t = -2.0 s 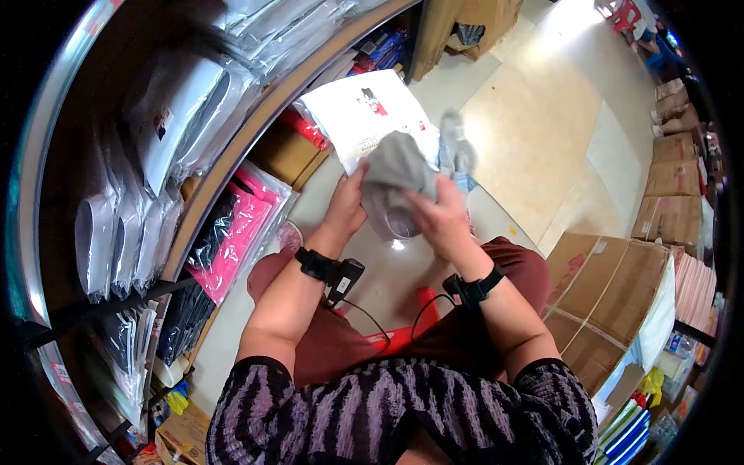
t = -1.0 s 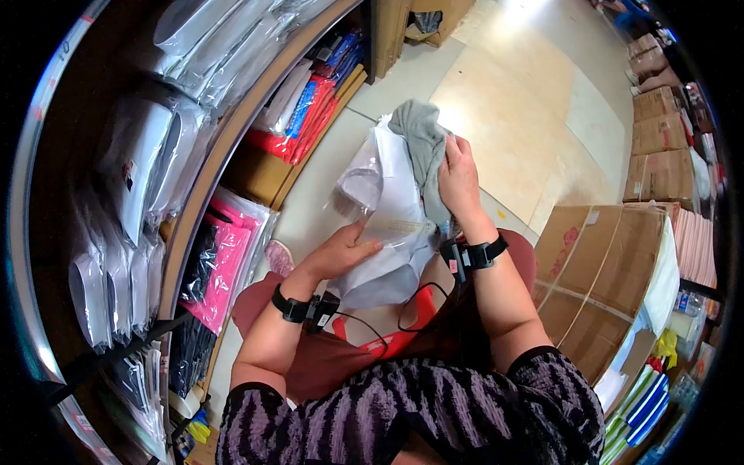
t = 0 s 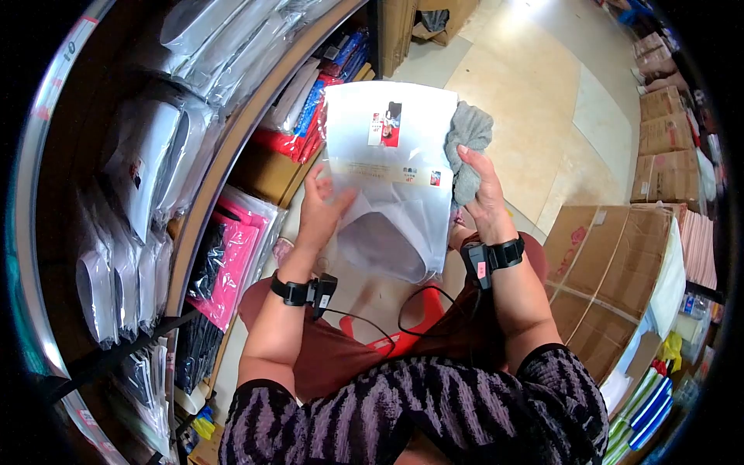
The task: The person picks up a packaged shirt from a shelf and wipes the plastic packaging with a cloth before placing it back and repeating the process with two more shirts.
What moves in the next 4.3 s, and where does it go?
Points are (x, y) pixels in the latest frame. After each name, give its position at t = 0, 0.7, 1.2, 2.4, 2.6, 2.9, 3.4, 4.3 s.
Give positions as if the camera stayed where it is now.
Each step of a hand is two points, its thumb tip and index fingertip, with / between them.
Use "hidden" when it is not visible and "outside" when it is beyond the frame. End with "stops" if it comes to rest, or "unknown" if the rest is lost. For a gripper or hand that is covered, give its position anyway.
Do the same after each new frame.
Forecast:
grey cloth: (468, 145) (380, 149) (432, 188) (355, 211) (352, 211) (420, 166) (425, 183) (438, 188)
packaged white shirt: (389, 177) (380, 253) (368, 207) (369, 151) (367, 148) (353, 159) (351, 169) (360, 182)
left hand: (354, 190)/(329, 166) (394, 233)/(394, 194) (341, 213)/(356, 192) (340, 187)/(356, 183) (324, 178)/(352, 179) (307, 173)/(333, 170) (294, 177)/(323, 174) (301, 185)/(309, 167)
right hand: (466, 146)/(451, 133) (388, 201)/(387, 152) (430, 160)/(421, 149) (390, 247)/(355, 222) (400, 233)/(374, 212) (434, 195)/(430, 162) (416, 185)/(407, 168) (436, 169)/(420, 167)

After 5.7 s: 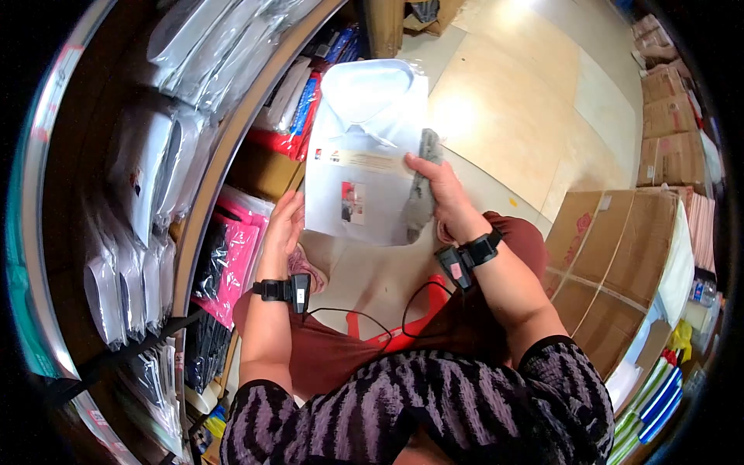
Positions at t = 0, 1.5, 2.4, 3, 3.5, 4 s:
grey cloth: (423, 186) (463, 131) (443, 155) (407, 184) (358, 290) (442, 169)
packaged white shirt: (366, 155) (389, 153) (412, 311) (412, 311) (412, 311) hidden
packaged white shirt: (139, 165) (139, 165) (121, 154) (113, 214) (246, 224) (355, 182)
left hand: (297, 194)/(300, 189) (355, 188)/(340, 184) (130, 189)/(123, 177) (137, 331)/(122, 300) (319, 316)/(321, 291) (293, 236)/(298, 212)
right hand: (410, 155)/(403, 153) (466, 113)/(456, 110) (439, 135)/(433, 124) (406, 168)/(391, 154) (330, 214)/(311, 213) (429, 206)/(406, 160)

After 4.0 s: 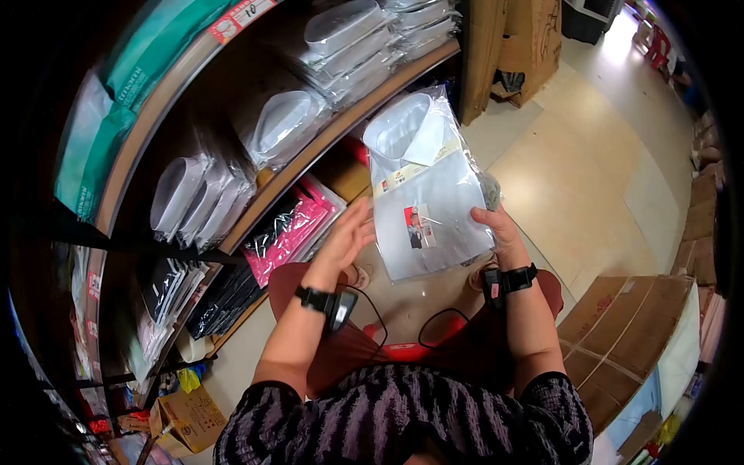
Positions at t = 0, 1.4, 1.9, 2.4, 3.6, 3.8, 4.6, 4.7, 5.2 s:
grey cloth: (489, 192) (473, 198) (485, 189) (515, 176) (514, 226) (515, 197) (465, 167) (479, 178) (486, 191)
packaged white shirt: (425, 186) (428, 147) (445, 152) (450, 173) (460, 199) (460, 200) (453, 215) (459, 207) (438, 200)
left hand: (368, 207)/(374, 197) (393, 141)/(423, 143) (417, 149)/(444, 158) (430, 169)/(438, 171) (422, 184)/(429, 183) (428, 186)/(418, 165) (453, 217)/(461, 196) (452, 216)/(463, 193) (391, 151)/(426, 164)
right hand: (474, 212)/(466, 182) (457, 233)/(450, 210) (493, 187)/(501, 168) (509, 182)/(522, 167) (525, 180)/(508, 169) (505, 177)/(503, 166) (466, 183)/(472, 170) (489, 172)/(491, 162) (487, 180)/(491, 173)

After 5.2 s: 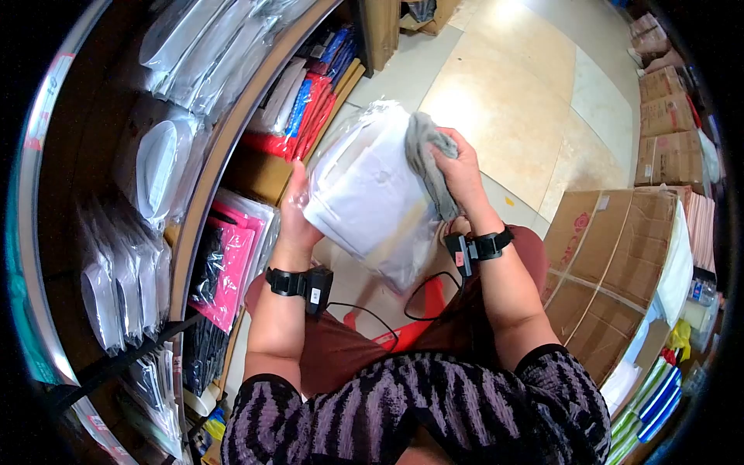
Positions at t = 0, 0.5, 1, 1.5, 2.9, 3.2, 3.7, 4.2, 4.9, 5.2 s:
grey cloth: (429, 159) (421, 147) (370, 216) (430, 198) (409, 184) (438, 179) (425, 203) (457, 173) (470, 165) (493, 146)
packaged white shirt: (372, 192) (382, 168) (361, 144) (350, 165) (350, 168) (344, 159) (388, 148) (424, 150) (439, 141) (391, 124)
left hand: (291, 157)/(343, 152) (362, 179)/(391, 179) (313, 156)/(353, 150) (292, 153)/(332, 144) (337, 175)/(338, 153) (325, 177)/(325, 152) (394, 233)/(394, 189) (354, 181)/(357, 191) (359, 166)/(352, 146) (355, 158)/(349, 144)
right hand: (427, 145)/(429, 133) (416, 156)/(424, 128) (398, 250)/(365, 236) (425, 177)/(418, 161) (425, 194)/(409, 166) (446, 179)/(437, 160) (406, 179)/(408, 166) (448, 149)/(446, 137) (487, 131)/(486, 125) (509, 127)/(507, 120)

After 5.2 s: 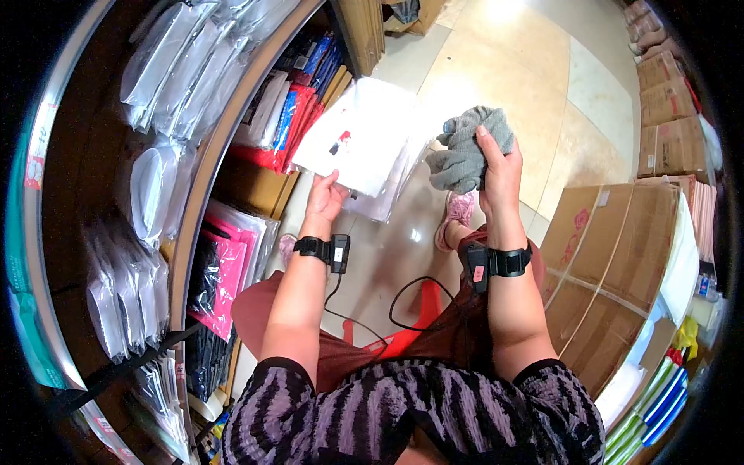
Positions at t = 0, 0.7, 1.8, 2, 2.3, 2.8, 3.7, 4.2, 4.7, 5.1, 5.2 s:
grey cloth: (467, 150) (403, 173) (350, 274) (352, 287) (347, 275) (347, 287) (342, 271) (329, 319) (336, 363) (346, 357) (342, 363)
packaged white shirt: (358, 137) outside stops
left hand: (337, 169)/(332, 156) (399, 217)/(387, 173) (313, 237)/(330, 233) (320, 258)/(340, 252) (322, 271)/(310, 254) (307, 283)/(313, 262) (247, 314)/(253, 293) (263, 334)/(255, 317) (273, 373)/(272, 334) (258, 347)/(271, 330) (256, 348)/(273, 326)
right hand: (482, 129)/(482, 121) (420, 146)/(402, 136) (404, 202)/(401, 217) (378, 266)/(367, 229) (381, 254)/(387, 235) (373, 267)/(367, 267) (404, 228)/(392, 171) (414, 251)/(381, 197) (411, 301)/(394, 266) (406, 364)/(419, 327) (404, 381)/(426, 342)

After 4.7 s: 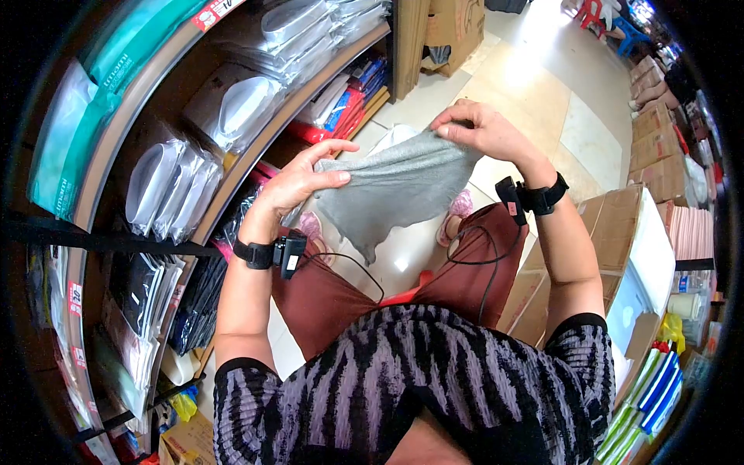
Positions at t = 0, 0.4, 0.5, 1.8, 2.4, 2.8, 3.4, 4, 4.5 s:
grey cloth: (393, 186) (403, 175) (402, 174) (399, 190) (404, 159) (427, 146) (427, 140) (410, 160) (429, 142)
packaged white shirt: (238, 108) (238, 108) (238, 108) (238, 108) (238, 108) (238, 108) (233, 96) (350, 169) (397, 183)
left hand: (353, 174)/(354, 162) (343, 165)/(349, 167) (343, 164)/(352, 164) (374, 204)/(370, 178) (413, 216)/(407, 200) (296, 124)/(283, 107) (235, 123)/(228, 113) (388, 213)/(390, 190) (411, 177)/(402, 127)
right hand: (445, 136)/(437, 125) (443, 164)/(448, 152) (444, 165)/(453, 155) (446, 186)/(441, 166) (423, 135)/(395, 131) (413, 135)/(405, 128) (424, 129)/(411, 120) (400, 160)/(391, 149) (427, 150)/(421, 130)

